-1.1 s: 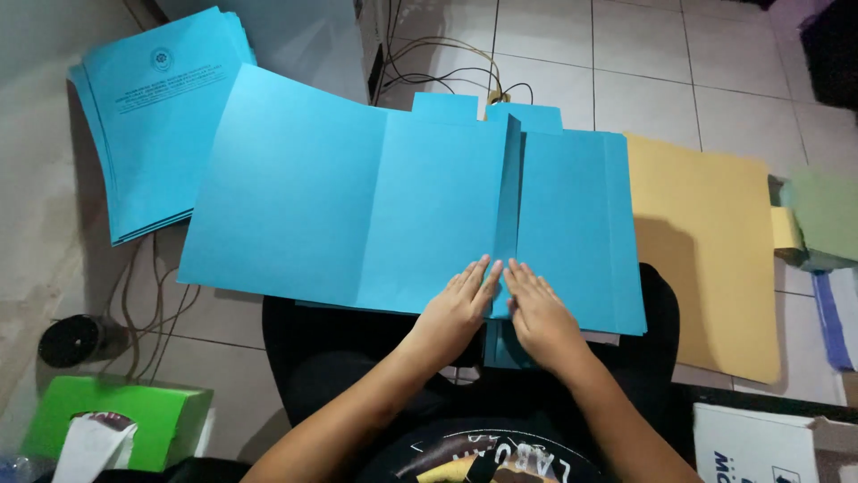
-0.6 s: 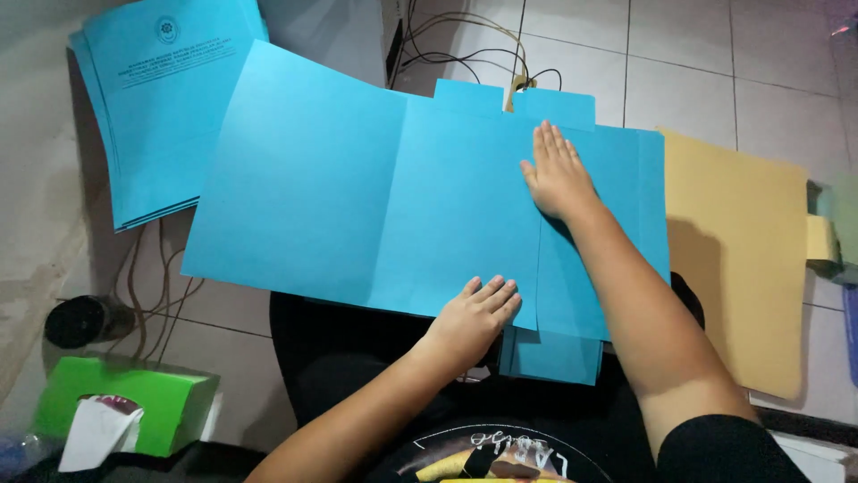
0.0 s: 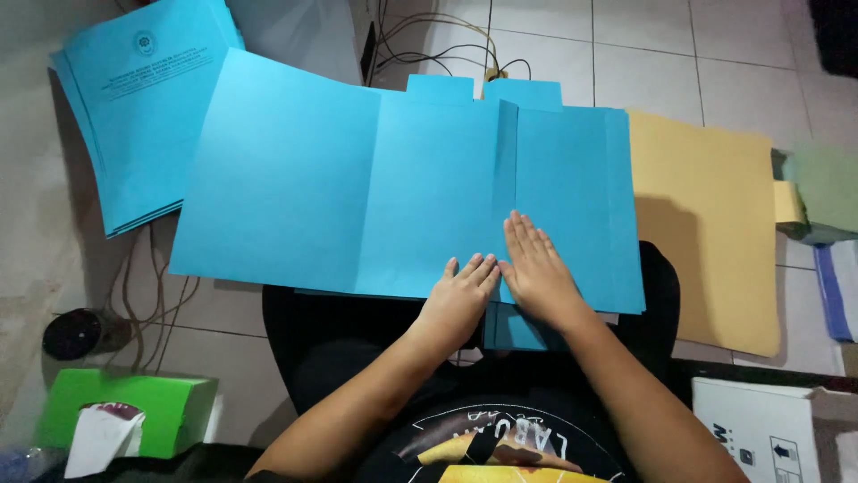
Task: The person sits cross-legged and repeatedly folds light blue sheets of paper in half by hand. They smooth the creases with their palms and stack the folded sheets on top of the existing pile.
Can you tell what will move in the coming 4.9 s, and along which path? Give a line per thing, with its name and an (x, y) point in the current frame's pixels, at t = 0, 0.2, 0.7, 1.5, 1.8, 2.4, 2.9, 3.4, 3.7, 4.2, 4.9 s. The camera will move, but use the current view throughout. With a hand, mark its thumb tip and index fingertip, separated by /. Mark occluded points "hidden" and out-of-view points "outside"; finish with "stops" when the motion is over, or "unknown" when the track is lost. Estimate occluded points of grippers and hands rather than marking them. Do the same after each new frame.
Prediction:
light blue paper folder: (369, 190) (372, 193) (571, 268) (479, 211) (472, 208) (475, 212) (469, 212) (478, 214) (474, 213) (473, 223) (509, 210)
left hand: (479, 295)/(500, 269) (478, 278)/(504, 252) (468, 347)/(505, 338) (428, 196)/(395, 167) (476, 209)/(444, 176) (448, 175)/(431, 149) (398, 186)/(368, 164) (425, 174)/(410, 148) (412, 170)/(397, 144) (414, 196)/(382, 170) (399, 317)/(436, 275)
right hand: (501, 265)/(507, 224) (554, 234)/(543, 209) (628, 231)/(625, 202) (568, 204)/(587, 185) (521, 220)/(539, 191) (457, 182)/(459, 147) (538, 188)/(561, 156) (448, 181)/(451, 142) (539, 174)/(557, 141) (563, 261)/(594, 233) (690, 240)/(702, 212)

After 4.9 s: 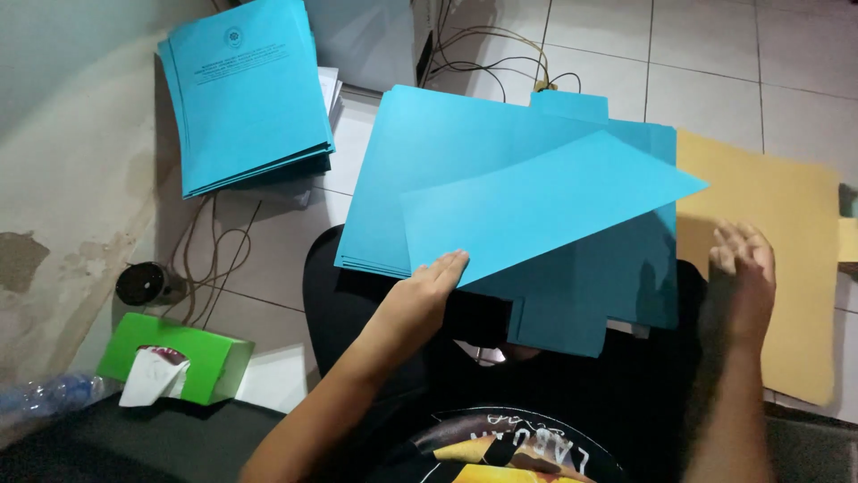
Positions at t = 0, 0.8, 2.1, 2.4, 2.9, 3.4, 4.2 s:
light blue paper folder: (543, 208) (518, 115) (256, 112) stops
light blue paper folder: (489, 145) (489, 145) (489, 145) (519, 186) (531, 188) (524, 188) (522, 185)
left hand: (426, 291)/(465, 256) (427, 296)/(424, 261) (523, 295)/(526, 256) (519, 314)/(532, 255) (518, 313)/(531, 255) (525, 294)/(533, 240) (521, 276)/(534, 257)
right hand: (725, 249)/(741, 224) (562, 210)/(578, 189) (544, 261)/(541, 246) (555, 356)/(562, 286) (572, 325)/(570, 293) (560, 266)/(568, 248) (555, 264)/(574, 228)

